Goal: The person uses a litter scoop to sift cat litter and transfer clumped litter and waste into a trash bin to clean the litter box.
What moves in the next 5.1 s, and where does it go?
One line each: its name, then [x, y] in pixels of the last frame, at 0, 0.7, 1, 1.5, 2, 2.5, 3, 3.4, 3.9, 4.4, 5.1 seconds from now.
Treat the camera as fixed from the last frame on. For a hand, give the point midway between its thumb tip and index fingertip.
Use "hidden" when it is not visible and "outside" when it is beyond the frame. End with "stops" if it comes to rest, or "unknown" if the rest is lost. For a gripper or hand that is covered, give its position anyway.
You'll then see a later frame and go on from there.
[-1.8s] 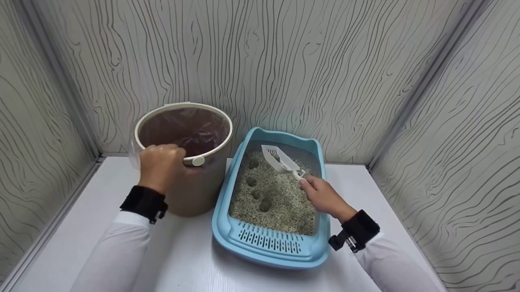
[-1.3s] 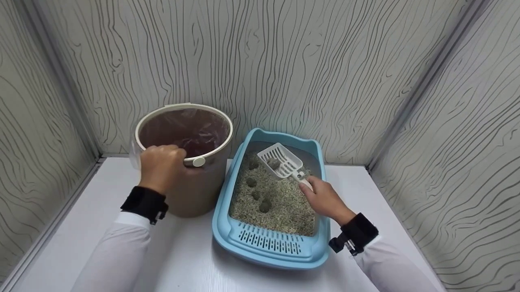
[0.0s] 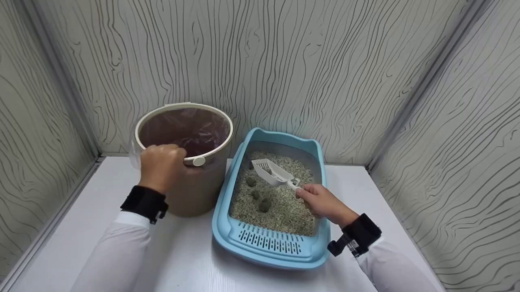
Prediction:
white slotted litter scoop: [275, 174] [276, 168] [276, 167] [263, 125] [215, 112] [214, 115] [228, 117] [258, 123] [280, 142] [278, 164] [268, 174]
gray litter clump: [267, 171] [265, 170] [265, 169] [252, 128] [212, 118] hidden hidden hidden hidden hidden hidden
right hand: [302, 201] [301, 196] [302, 194] [290, 153] [251, 135] [251, 138] [259, 146] [285, 151] [304, 167] [302, 180] [288, 185]

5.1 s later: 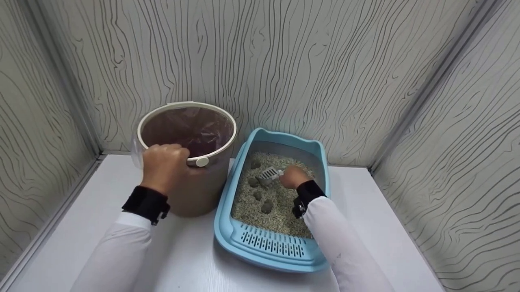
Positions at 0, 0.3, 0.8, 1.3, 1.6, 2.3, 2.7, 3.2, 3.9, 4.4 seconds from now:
white slotted litter scoop: [271, 174] [269, 173] [263, 171] [271, 161] [278, 156] [291, 156] [291, 155] [287, 160] [295, 160] [292, 160]
gray litter clump: [255, 164] [255, 164] [256, 165] [263, 160] [271, 156] [282, 154] [282, 159] [282, 158] [304, 163] [301, 161]
right hand: [290, 186] [283, 187] [278, 187] [287, 182] [296, 180] [312, 188] stops

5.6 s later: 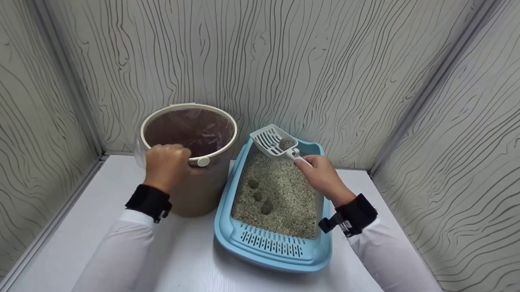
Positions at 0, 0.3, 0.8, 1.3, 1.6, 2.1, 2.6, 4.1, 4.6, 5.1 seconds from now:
white slotted litter scoop: [278, 144] [267, 129] [233, 120] [215, 124] [217, 124] [239, 118] [277, 128] [314, 151] [304, 152] [295, 157]
gray litter clump: [285, 144] [275, 128] [243, 119] hidden hidden hidden hidden hidden hidden hidden
left hand: [203, 176] [203, 175] [202, 175] [201, 174] [202, 174] [201, 174] [202, 175] [209, 171] [231, 227] [237, 232]
right hand: [303, 172] [293, 157] [261, 147] [249, 142] [249, 148] [267, 146] [303, 157] [334, 185] [326, 182] [320, 183]

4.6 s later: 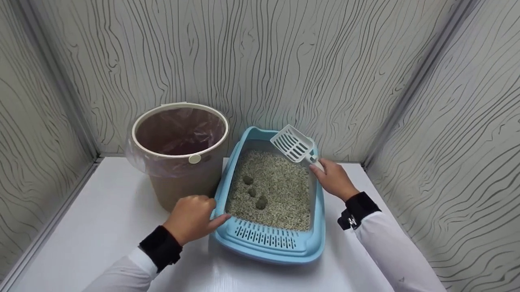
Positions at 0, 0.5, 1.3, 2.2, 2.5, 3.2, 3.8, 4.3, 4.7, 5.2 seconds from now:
white slotted litter scoop: [296, 147] [288, 152] [299, 159] [311, 167] [313, 165] [316, 158] [317, 158] [326, 164] [326, 164] [332, 171]
light blue litter box: [269, 195] [270, 195] [275, 199] [282, 202] [282, 203] [281, 203] [283, 203] [288, 202] [292, 201] [295, 200]
left hand: [225, 222] [231, 227] [229, 220] [229, 203] [231, 207] [251, 251] [250, 250] [250, 238] [251, 233] [244, 222]
right hand: [319, 175] [312, 176] [323, 186] [332, 199] [334, 196] [339, 185] [342, 186] [350, 193] [350, 193] [354, 202]

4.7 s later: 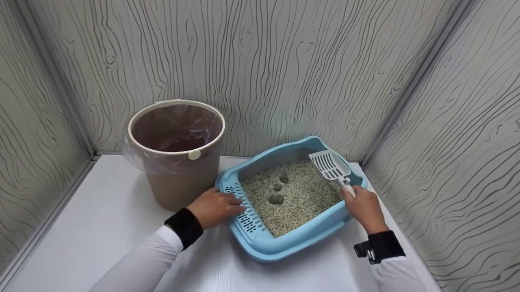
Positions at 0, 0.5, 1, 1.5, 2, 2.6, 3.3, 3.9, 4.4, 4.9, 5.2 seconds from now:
white slotted litter scoop: [332, 168] [336, 175] [334, 176] [333, 178] [327, 187] [322, 161] [307, 165] [318, 180] [310, 183] stops
left hand: [244, 220] [240, 210] [264, 238] [263, 236] [255, 231] [244, 197] [188, 170] stops
right hand: [353, 200] [355, 210] [354, 210] [354, 213] [352, 220] [354, 191] [336, 175] [343, 185] [336, 190] [329, 195] [326, 190]

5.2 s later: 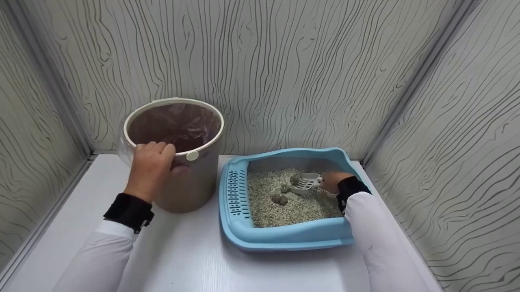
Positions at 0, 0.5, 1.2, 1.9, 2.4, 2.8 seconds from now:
white slotted litter scoop: [307, 183] [305, 171] [306, 162] [300, 167] [296, 165] [274, 142]
gray litter clump: [295, 180] [298, 171] [297, 159] [289, 165] [285, 165] [264, 140]
right hand: [327, 191] [333, 185] [340, 185] [334, 185] [330, 182] [311, 160]

